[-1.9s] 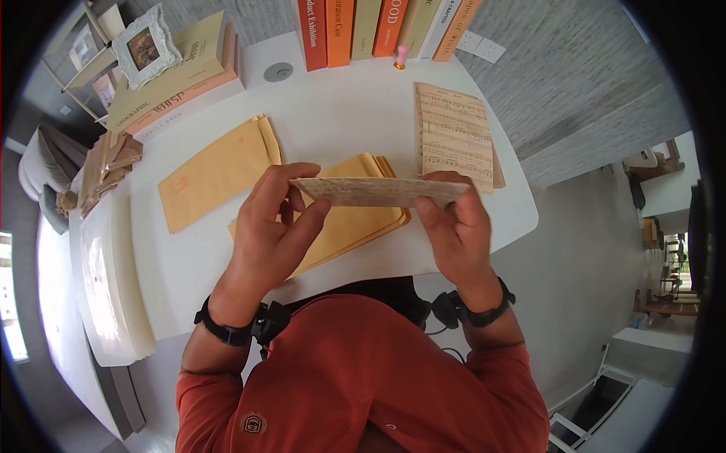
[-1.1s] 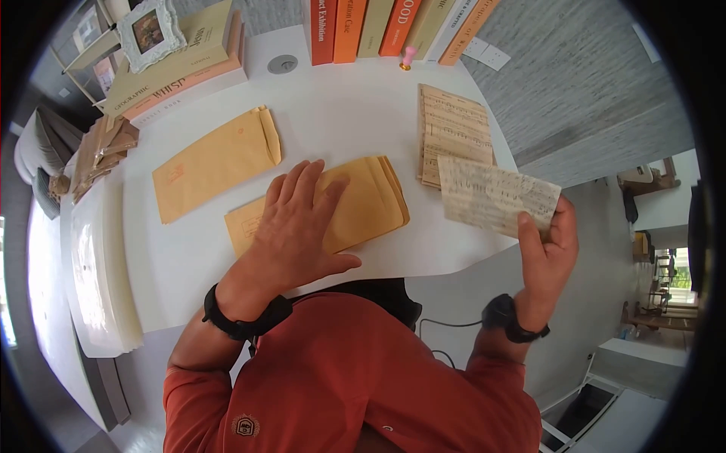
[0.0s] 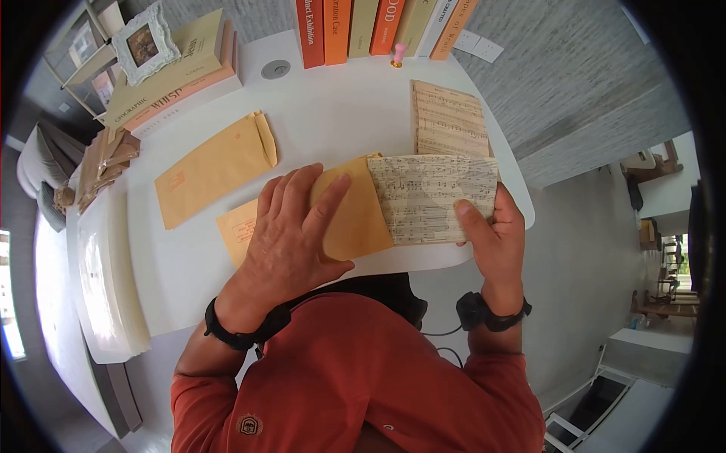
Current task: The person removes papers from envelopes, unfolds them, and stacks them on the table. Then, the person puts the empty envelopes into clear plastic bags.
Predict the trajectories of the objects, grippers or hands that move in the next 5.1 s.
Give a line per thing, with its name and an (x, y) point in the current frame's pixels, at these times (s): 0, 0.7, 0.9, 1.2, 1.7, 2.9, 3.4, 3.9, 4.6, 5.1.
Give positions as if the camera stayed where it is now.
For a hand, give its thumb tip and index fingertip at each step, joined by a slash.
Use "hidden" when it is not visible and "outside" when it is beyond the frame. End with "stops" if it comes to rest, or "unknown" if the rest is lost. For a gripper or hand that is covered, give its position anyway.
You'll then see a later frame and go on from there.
folded cream sheet music: (434, 199) (436, 196) (426, 201) (402, 198) hidden hidden hidden hidden hidden hidden
tan sheet music page: (450, 122) (450, 122) (450, 122) (450, 122) (450, 122) (477, 146) (325, 165) (329, 174) (335, 188) (357, 175)
tan page with piano illustration: hidden hidden hidden hidden hidden hidden (453, 137) (485, 133) (482, 137) (437, 230)
yellow envelope: (312, 219) (320, 218) (325, 223) (320, 216) hidden (204, 171) stops
left hand: (337, 263)/(348, 176) (343, 271)/(356, 182) (347, 273)/(362, 185) (344, 265)/(356, 179) unknown
right hand: (463, 200)/(461, 184) (462, 194)/(458, 182) (447, 199)/(440, 184) (433, 195)/(425, 194) (397, 206)/(394, 197) (524, 154)/(527, 153) (479, 130)/(496, 142) (519, 140)/(515, 142) (517, 144)/(513, 141) (438, 194)/(428, 154)

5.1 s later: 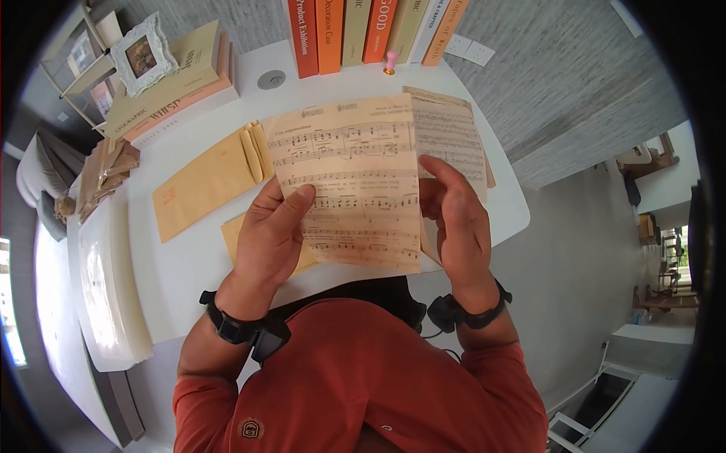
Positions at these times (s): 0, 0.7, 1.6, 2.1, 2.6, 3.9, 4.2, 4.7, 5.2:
tan sheet music page: (349, 181) (380, 178) (384, 191) (354, 208) (413, 179) (395, 211) (379, 211) hidden hidden
yellow envelope: (289, 243) (289, 243) (289, 243) (289, 243) (296, 228) (302, 231) (303, 227) (298, 220) (198, 178)
left hand: (306, 190)/(319, 166) (318, 188)/(315, 151) (322, 217)/(326, 204) (304, 224)/(302, 187) (332, 261)/(321, 191) (334, 273)/(337, 191) (335, 267)/(336, 187) (331, 266)/(336, 182) (244, 208)/(233, 151)
right hand: (429, 198)/(418, 159) (432, 220)/(459, 155) (438, 203)/(445, 168) (390, 218)/(388, 199) (445, 200)/(442, 182) (412, 215)/(405, 208) (395, 213)/(396, 207) (386, 207)/(382, 196) (464, 154)/(480, 151)

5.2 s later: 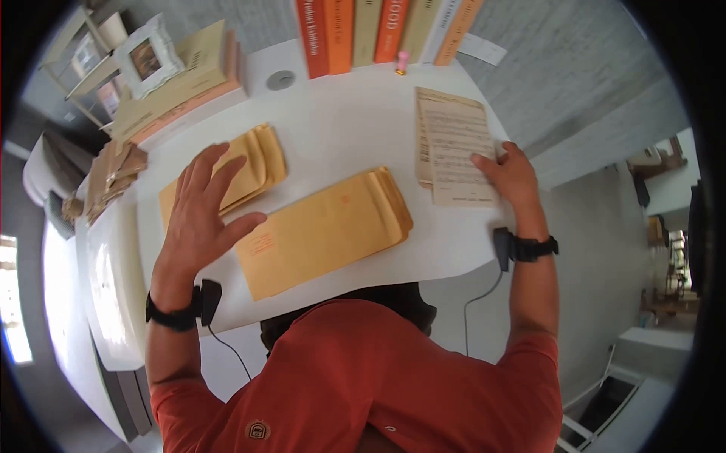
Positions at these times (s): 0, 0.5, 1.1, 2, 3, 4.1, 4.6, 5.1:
pale sheet music page: (461, 152) (487, 154) (321, 199) (342, 197) (337, 217) (401, 188) (417, 202) (387, 209)
yellowed sheet music page: hidden (428, 133) (449, 141) (433, 243) hidden hidden hidden hidden
yellow envelope: (318, 233) (318, 233) (318, 233) (318, 233) (318, 233) (302, 226) (308, 227) (316, 228)
left hand: (255, 215)/(242, 158) (337, 245)/(325, 183) (273, 221)/(285, 204) (309, 199)/(320, 166) (295, 225)/(293, 209) (340, 253)/(327, 181) (340, 264)/(339, 187) (348, 267)/(348, 190)
right hand: (477, 158)/(494, 154) (519, 166)/(512, 151) (473, 146)/(487, 157) (429, 222)/(418, 186) (397, 216)/(402, 194) (444, 188)/(438, 177) (452, 203)/(444, 190) (402, 211)/(400, 208)

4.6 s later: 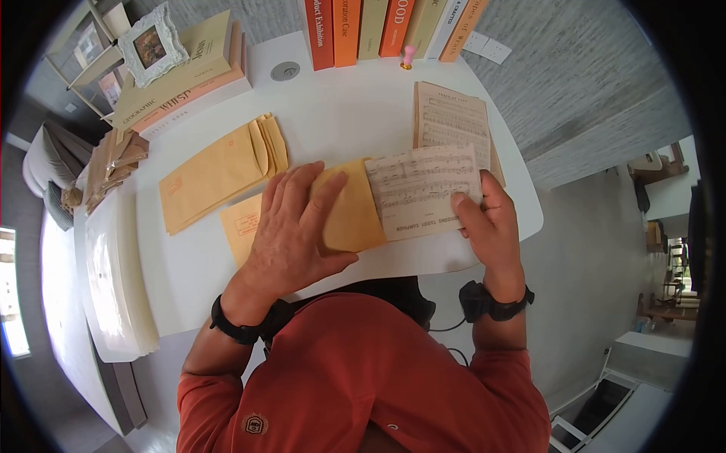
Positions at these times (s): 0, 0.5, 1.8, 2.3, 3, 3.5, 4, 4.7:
pale sheet music page: (424, 191) (392, 194) hidden hidden hidden hidden hidden hidden
Peace at Last sheet music pages: (454, 122) (454, 122) (463, 141) (476, 153) (499, 166) (447, 164) (444, 171) (362, 223)
yellow envelope: (311, 216) (318, 216) (215, 174) stops
left hand: (342, 255)/(344, 176) (350, 259)/(353, 179) (281, 230)/(282, 197) (310, 234)/(315, 205) (355, 220)/(356, 185) (374, 206)/(379, 209) (382, 205)/(391, 196) (319, 242)/(301, 188)
right hand: (457, 196)/(449, 183) (407, 202)/(405, 199) (493, 155)/(498, 159) (502, 154)/(497, 154) (533, 179)/(519, 160) (488, 179)/(468, 162) (476, 176)/(458, 166) (412, 209)/(403, 202)

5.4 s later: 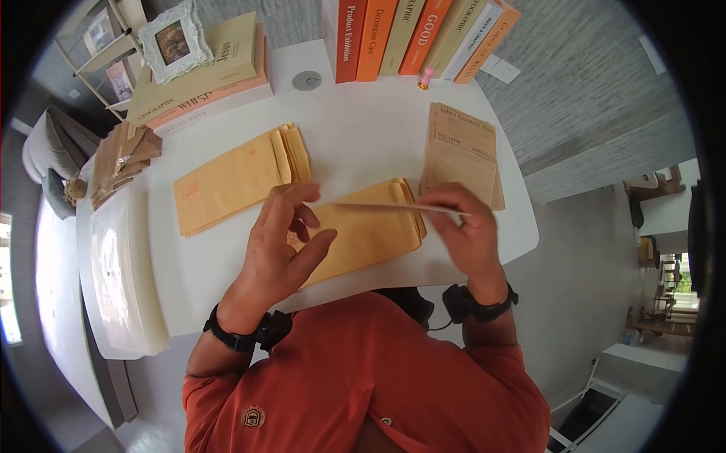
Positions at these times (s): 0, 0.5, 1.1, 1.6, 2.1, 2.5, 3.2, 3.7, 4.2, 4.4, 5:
Peace at Last sheet music pages: (391, 208) (494, 170) (447, 220) (434, 220) (396, 209) hidden hidden hidden hidden hidden hidden
brown Lehr's Furniture Store flyer: (461, 153) (461, 153) (461, 153) (461, 153) (461, 153) (459, 155) (500, 156) (396, 193) (322, 175) (335, 174) (406, 164)
brown newspaper page: hidden hidden hidden hidden hidden hidden (439, 157) (439, 157) (465, 153) (482, 155) (477, 171)
yellow envelope: (346, 236) (351, 228) (339, 228) (332, 235) (330, 225) (256, 187) (239, 179) stops
left hand: (330, 240)/(322, 203) (366, 268)/(369, 201) (355, 274)/(365, 195) (349, 278)/(360, 204) (346, 270)/(352, 193) (270, 231)/(271, 151) (323, 239)/(319, 190) (350, 220)/(365, 206) (287, 209)/(298, 195) (298, 203)/(307, 181) (344, 198)/(360, 173)
right hand: (429, 216)/(427, 195) (510, 198)/(512, 182) (481, 222)/(475, 208) (462, 215)/(454, 203) (405, 210)/(405, 207) (482, 163)/(492, 161) (509, 176)/(506, 169) (484, 218)/(473, 190) (490, 158)/(492, 167) (506, 167)/(500, 170) (481, 184)/(466, 190)

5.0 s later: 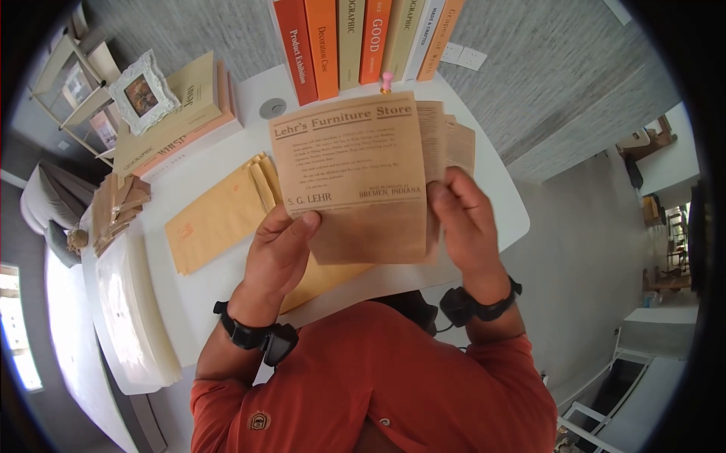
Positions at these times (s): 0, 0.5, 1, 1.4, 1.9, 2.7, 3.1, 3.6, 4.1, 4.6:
brown Lehr's Furniture Store flyer: (354, 179) (345, 215) (358, 217) (446, 162) (430, 186) (417, 194) (418, 197) (407, 207) (406, 222) (402, 225)
yellow envelope: (323, 277) (323, 277) (323, 277) (327, 244) (318, 242) (320, 246) (322, 246) (321, 253) stops
left hand: (306, 221)/(317, 194) (313, 228)/(293, 175) (312, 240)/(309, 221) (342, 280)/(328, 217) (336, 277)/(326, 211) (335, 278)/(327, 211) (336, 282)/(327, 213) (341, 286)/(328, 227) (341, 288)/(333, 229) (346, 291)/(332, 227)
right hand: (437, 182)/(425, 191) (391, 220)/(412, 157) (407, 210)/(407, 189) (470, 183)/(469, 171) (466, 200)/(464, 186) (447, 209)/(447, 198) (448, 210)/(448, 201) (438, 215)/(438, 208) (439, 219)/(430, 214) (437, 222)/(424, 209)

